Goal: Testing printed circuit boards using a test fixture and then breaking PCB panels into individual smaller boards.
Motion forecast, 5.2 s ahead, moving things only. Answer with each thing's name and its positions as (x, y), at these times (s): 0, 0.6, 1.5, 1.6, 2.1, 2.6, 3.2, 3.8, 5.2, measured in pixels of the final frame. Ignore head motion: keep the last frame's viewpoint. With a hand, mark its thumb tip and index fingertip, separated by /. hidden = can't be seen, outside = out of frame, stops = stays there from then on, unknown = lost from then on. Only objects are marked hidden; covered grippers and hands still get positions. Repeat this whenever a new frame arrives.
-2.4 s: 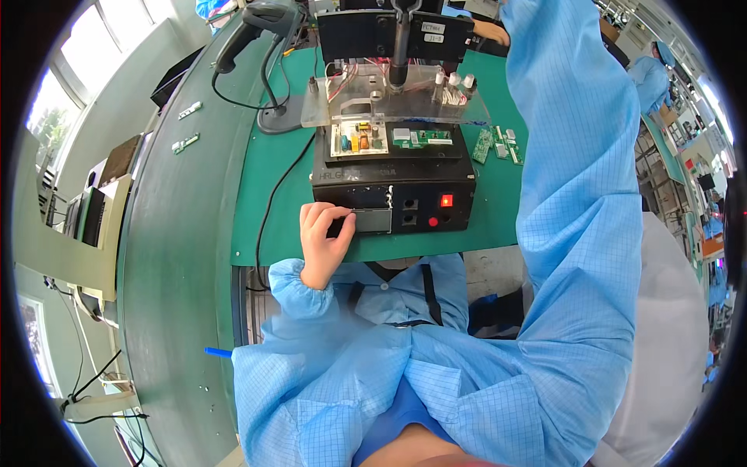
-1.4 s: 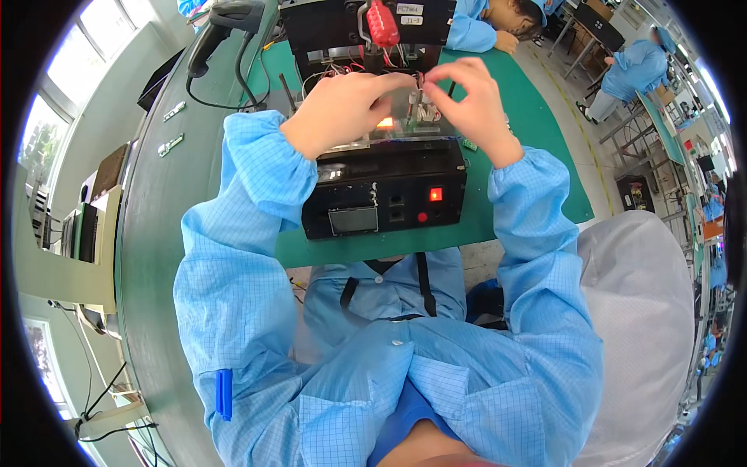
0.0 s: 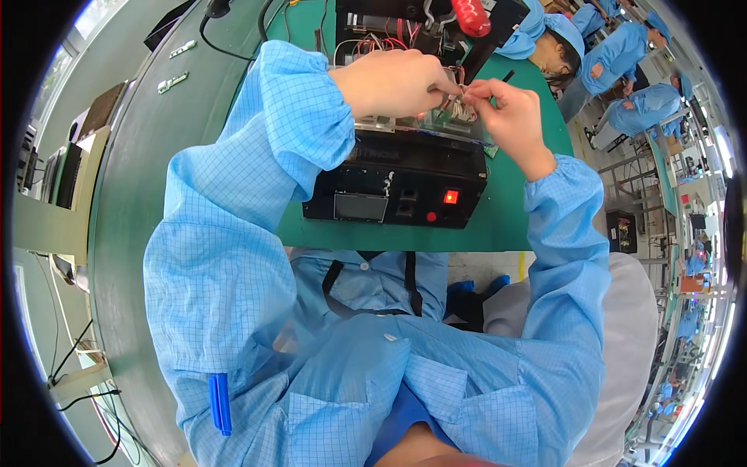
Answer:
left hand: (432, 96)/(452, 92) (426, 93)/(455, 94) (422, 91)/(454, 93) (420, 90)/(452, 92) (430, 80)/(455, 79) (427, 94)/(447, 92) (427, 92)/(448, 91) (427, 94)/(448, 94) (469, 145)/(464, 126)
right hand: (470, 95)/(471, 90) (473, 96)/(473, 90) (470, 95)/(470, 90) (470, 96)/(470, 91) (489, 103)/(488, 94) (466, 102)/(469, 95) (466, 97)/(467, 77) (464, 97)/(460, 72) (452, 95)/(456, 88)

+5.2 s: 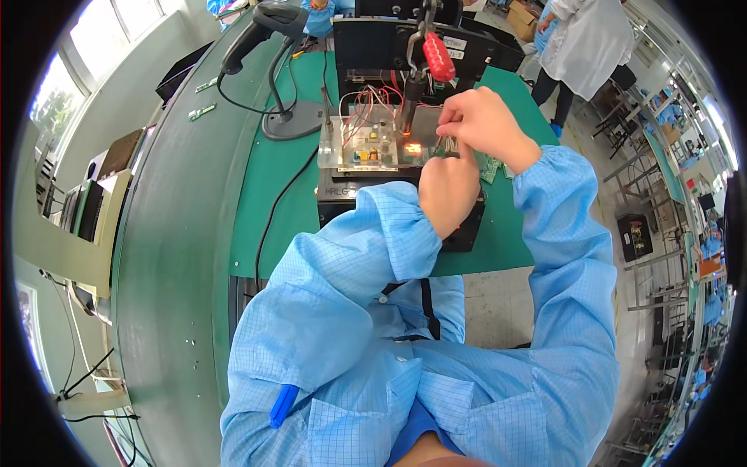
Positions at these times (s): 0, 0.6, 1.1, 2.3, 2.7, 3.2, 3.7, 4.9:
green circuit board: hidden hidden hidden hidden hidden (435, 157) (450, 204) (304, 41)
green circuit board: (489, 169) (489, 169) (489, 169) (489, 169) (489, 169) (489, 169) (489, 169) (495, 206)
red-handled clamp lever of the test fixture: (438, 57) (438, 57) (438, 57) (438, 57) (450, 17) hidden hidden hidden
left hand: (465, 173)/(458, 157) (477, 174)/(464, 178) (489, 180)/(465, 177) (490, 178)/(463, 171) (466, 246)/(459, 235) (420, 161)/(410, 153) (423, 207)/(426, 195) (295, 42)/(297, 41)
right hand: (443, 131)/(446, 123) (443, 131)/(446, 126) (441, 131)/(447, 126) (443, 133)/(445, 126) (429, 27)/(436, 3) outside (527, 177)/(522, 183) (512, 206)/(513, 207)

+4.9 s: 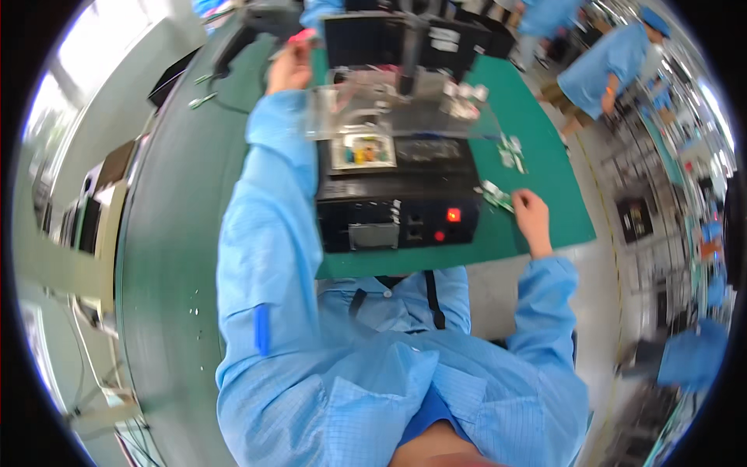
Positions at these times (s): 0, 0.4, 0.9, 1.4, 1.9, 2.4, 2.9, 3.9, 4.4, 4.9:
green circuit board: (301, 39) (230, 132) (155, 239) (156, 235) (157, 229) (158, 216) stops
green circuit board: (497, 196) (491, 189) (447, 176) (411, 142) (418, 148) (430, 151) hidden hidden hidden hidden
red-handled clamp lever of the test fixture: hidden hidden outside outside outside outside (413, 12) (438, 53) stops
left hand: (291, 39)/(293, 39) (228, 134)/(233, 130) (150, 239)/(143, 240) (159, 216)/(150, 221) (170, 235)/(168, 229) (185, 145)/(182, 132) (329, 64)/(335, 52) (446, 142)/(445, 132) (465, 139)/(452, 133) (419, 131)/(445, 119)
right hand: (514, 195)/(515, 197) (494, 191)/(499, 184) (456, 179)/(455, 166) (413, 144)/(414, 133) (421, 144)/(422, 137) (433, 171)/(421, 127) (401, 29)/(397, 40) (463, 118)/(466, 112) (480, 114)/(483, 111) (460, 121)/(462, 122)

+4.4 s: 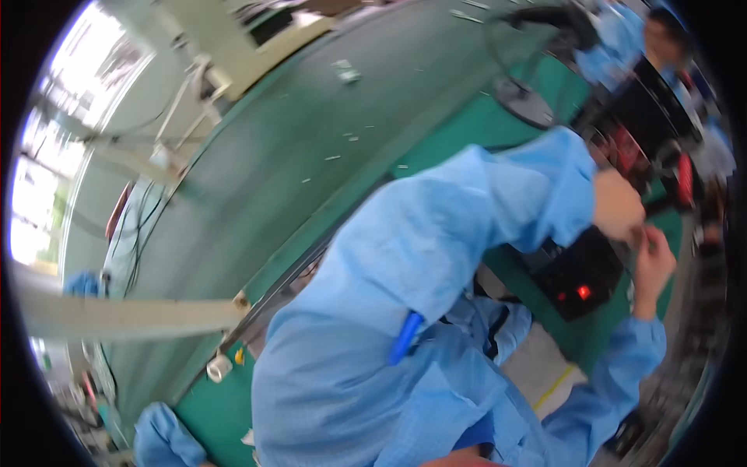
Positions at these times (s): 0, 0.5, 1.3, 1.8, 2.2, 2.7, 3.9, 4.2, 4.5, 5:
left hand: (627, 238)/(621, 224) (605, 201)/(625, 210) (607, 184)/(621, 206) (604, 186)/(621, 206) (612, 185)/(624, 207) (629, 193)/(635, 204) (609, 199)/(620, 210) stops
right hand: (645, 229)/(646, 229) (632, 221)/(633, 223) (632, 220)/(634, 221) (633, 218)/(635, 218) (634, 219)/(635, 220) (649, 225)/(653, 219) (631, 223)/(632, 222) stops

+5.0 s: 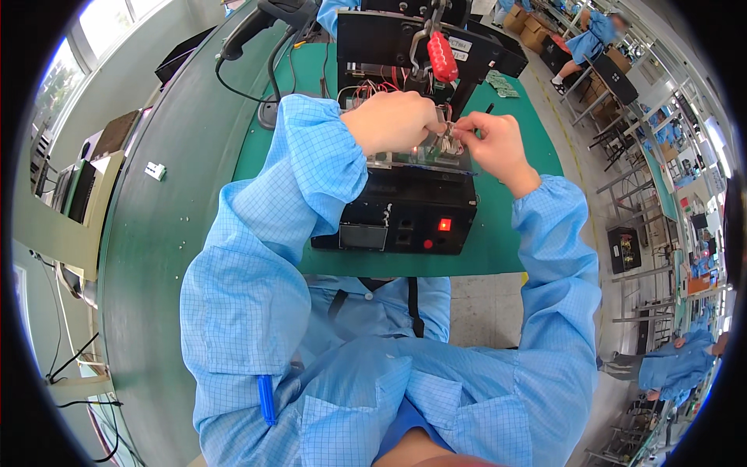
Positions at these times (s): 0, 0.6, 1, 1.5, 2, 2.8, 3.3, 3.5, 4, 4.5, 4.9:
left hand: (418, 130)/(439, 131) (417, 128)/(439, 129) (418, 128)/(440, 129) (416, 129)/(438, 127) (444, 134)/(448, 123) (438, 168)/(451, 127) (438, 166)/(459, 127) (438, 168)/(454, 125) (428, 167)/(438, 120) (425, 167)/(439, 121) (436, 168)/(448, 127)
right hand: (458, 133)/(458, 132) (458, 132)/(458, 130) (459, 133)/(459, 132) (457, 132)/(458, 131) (451, 151)/(458, 133) (441, 165)/(458, 124) (438, 164)/(458, 124) (435, 165)/(459, 123) (432, 165)/(455, 124) (432, 166)/(454, 124) (438, 168)/(460, 126)

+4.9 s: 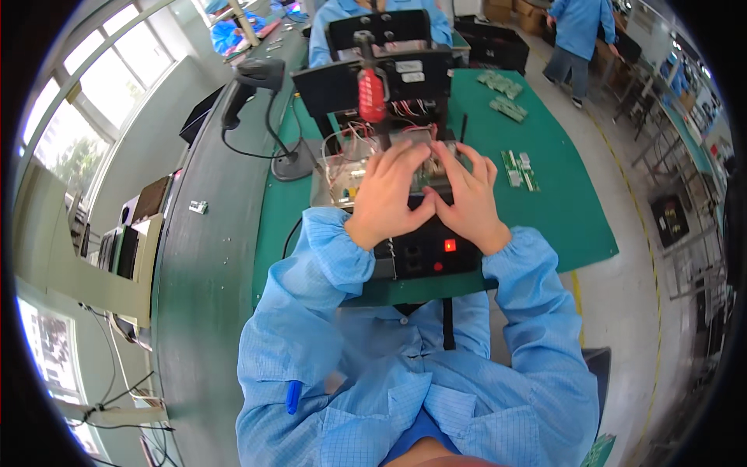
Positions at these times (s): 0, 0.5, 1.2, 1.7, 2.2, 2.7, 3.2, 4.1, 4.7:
green circuit board: hidden hidden hidden hidden hidden hidden (422, 180) (333, 242) (302, 92)
left hand: (427, 192)/(426, 150) (432, 192)/(438, 148) (446, 198)/(448, 163) (427, 190)/(424, 144) (423, 191)/(420, 147) (407, 225)/(414, 212) (436, 225)/(441, 203) (333, 235)/(325, 232) (297, 95)/(298, 96)
right hand: (433, 190)/(441, 145) (434, 187)/(441, 144) (441, 189)/(450, 146) (431, 188)/(440, 141) (426, 189)/(434, 144) (429, 173)/(443, 123) outside (545, 174)/(542, 170) (539, 220)/(540, 215)

